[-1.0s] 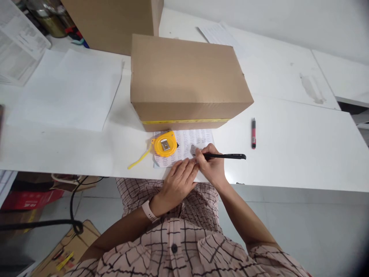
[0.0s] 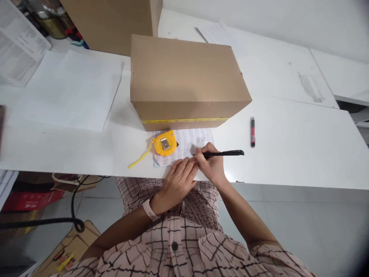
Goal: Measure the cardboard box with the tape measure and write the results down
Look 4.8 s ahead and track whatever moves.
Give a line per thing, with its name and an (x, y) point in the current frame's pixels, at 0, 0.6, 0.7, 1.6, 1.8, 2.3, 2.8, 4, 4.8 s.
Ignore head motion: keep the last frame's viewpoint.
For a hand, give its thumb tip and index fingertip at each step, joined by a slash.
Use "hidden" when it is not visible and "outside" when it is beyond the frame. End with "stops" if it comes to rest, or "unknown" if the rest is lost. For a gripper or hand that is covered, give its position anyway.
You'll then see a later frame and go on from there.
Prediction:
yellow tape measure: (165, 144) (165, 144) (165, 144) (165, 144) (165, 144) (165, 144) (165, 144) (188, 124) (94, 52)
black pen: (219, 154) (220, 153) (220, 153) (223, 153) (221, 153) (222, 153) (227, 154) (211, 147) (211, 147)
left hand: (196, 178)/(197, 164) (196, 178)/(197, 164) (196, 178)/(197, 164) (196, 178)/(197, 164) (196, 177)/(197, 163) (196, 178)/(197, 163) (197, 179)/(198, 165) (209, 140)/(200, 116) (82, 23)/(100, 44)
right hand: (197, 149)/(203, 157) (197, 149)/(203, 157) (197, 148)/(203, 157) (200, 147)/(206, 156) (199, 148)/(205, 156) (200, 147)/(206, 156) (206, 145)/(210, 153) (246, 76)/(214, 121) (230, 57)/(227, 73)

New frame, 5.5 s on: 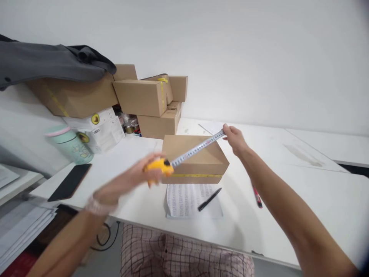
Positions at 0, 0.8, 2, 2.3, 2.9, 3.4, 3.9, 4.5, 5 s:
yellow tape measure: (160, 167) (207, 211) (172, 164) (195, 204) (197, 203) (185, 210) (182, 216) (187, 213) (180, 193)
closed cardboard box with yellow tape: (194, 158) (194, 158) (196, 146) (195, 143) (195, 143) (195, 144) (192, 155) stops
left hand: (166, 175)/(170, 159) (208, 200)/(211, 192) (180, 166)/(172, 153) (201, 207)/(196, 190) (204, 211)/(197, 191) (192, 221)/(184, 194) (189, 232)/(183, 201) (190, 233)/(181, 190) (180, 201)/(183, 187)
right hand: (219, 126)/(220, 135) (195, 133)/(199, 139) (212, 124)/(211, 133) (211, 116)/(210, 132) (202, 122)/(209, 132) (207, 122)/(209, 131) (214, 154)/(208, 156) (209, 191)/(209, 201) (224, 199)/(219, 203)

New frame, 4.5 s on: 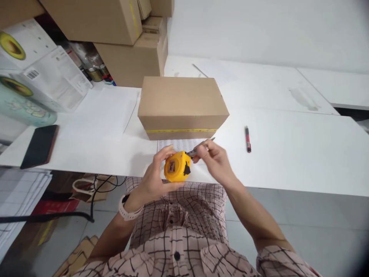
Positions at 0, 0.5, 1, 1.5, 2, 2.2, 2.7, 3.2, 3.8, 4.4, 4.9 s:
yellow tape measure: (178, 167) (170, 149) (167, 148) stops
black pen: (203, 145) (203, 151) (227, 155) (214, 156) (213, 158) (213, 158) (215, 157) stops
left hand: (182, 182)/(170, 146) (170, 155)/(172, 142) (197, 182)/(197, 168) stops
right hand: (202, 143)/(201, 153) (215, 149)/(210, 152) (217, 150)/(215, 150) (196, 153)/(200, 158) (195, 155)/(200, 160) (195, 155)/(200, 160) (196, 155)/(201, 160) stops

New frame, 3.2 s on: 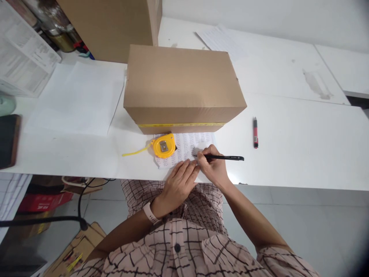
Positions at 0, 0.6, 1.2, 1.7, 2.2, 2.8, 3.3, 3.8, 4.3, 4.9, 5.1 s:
yellow tape measure: (164, 146) (164, 146) (164, 146) (164, 146) (164, 146) (184, 164) (137, 92) (83, 57) (95, 60) (195, 197) (200, 188)
black pen: (219, 157) (220, 156) (221, 155) (222, 155) (230, 160) (211, 147) stops
left hand: (197, 180)/(198, 167) (197, 180)/(198, 167) (197, 180)/(198, 167) (197, 180)/(198, 167) (196, 180)/(199, 171) (188, 171)/(186, 150) (134, 84)/(136, 70) (78, 29)/(93, 55) (90, 32)/(106, 57) (203, 225)/(203, 184) (216, 220)/(213, 183)
right hand: (199, 153)/(205, 159) (200, 153)/(206, 158) (201, 153)/(207, 158) (202, 152)/(207, 158) (212, 149)/(214, 151) (212, 153)/(201, 147) (266, 54)/(260, 85) (224, 63)/(223, 71) (222, 66)/(218, 83) (194, 19)/(199, 46) (182, 30)/(191, 52)

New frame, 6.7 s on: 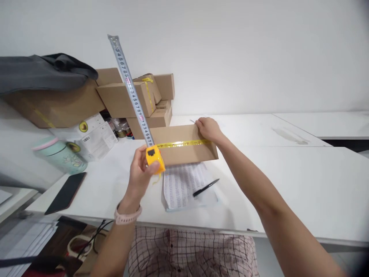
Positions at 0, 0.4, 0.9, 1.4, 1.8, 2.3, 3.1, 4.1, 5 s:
yellow tape measure: (155, 159) (195, 202) (201, 212) (205, 211) (185, 214) (186, 216) (184, 212) (171, 188) (171, 188)
black pen: (206, 188) (206, 188) (206, 188) (206, 188) (206, 188) (206, 188) (204, 187) (217, 184) (219, 197)
left hand: (160, 161)/(152, 148) (197, 203)/(194, 188) (204, 214)/(200, 196) (210, 218)/(203, 197) (191, 224)/(182, 199) (190, 229)/(183, 201) (187, 222)/(177, 189) (203, 228)/(200, 207) (206, 225)/(202, 207)
right hand: (198, 120)/(197, 128) (195, 107)/(192, 124) (189, 113)/(194, 126) (187, 116)/(194, 126) (188, 120)/(193, 127) (196, 151)/(197, 150) (199, 182)/(203, 192) (228, 186)/(223, 187) (200, 194)/(206, 200)

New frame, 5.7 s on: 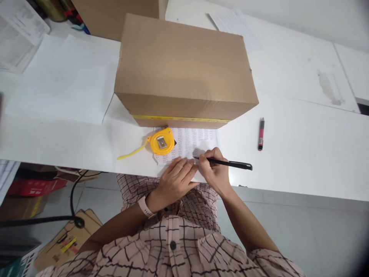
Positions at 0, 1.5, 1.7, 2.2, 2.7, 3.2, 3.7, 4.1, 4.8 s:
yellow tape measure: (162, 142) (162, 142) (162, 142) (162, 142) (162, 142) (164, 141) (184, 162) (151, 115) (85, 35)
black pen: (224, 162) (227, 161) (227, 161) (228, 160) (229, 160) (216, 151) (212, 153) stops
left hand: (200, 182)/(200, 166) (201, 181)/(198, 166) (201, 181)/(198, 166) (200, 181)/(199, 166) (201, 180)/(199, 166) (174, 159)/(174, 149) (190, 185)/(193, 156) (151, 131)/(151, 97) unknown
right hand: (201, 156)/(207, 161) (204, 154)/(209, 160) (204, 153)/(210, 160) (206, 153)/(210, 158) (205, 154)/(210, 159) (222, 148)/(215, 140) (212, 157)/(196, 154) (300, 83)/(266, 117) (246, 48)/(227, 72)

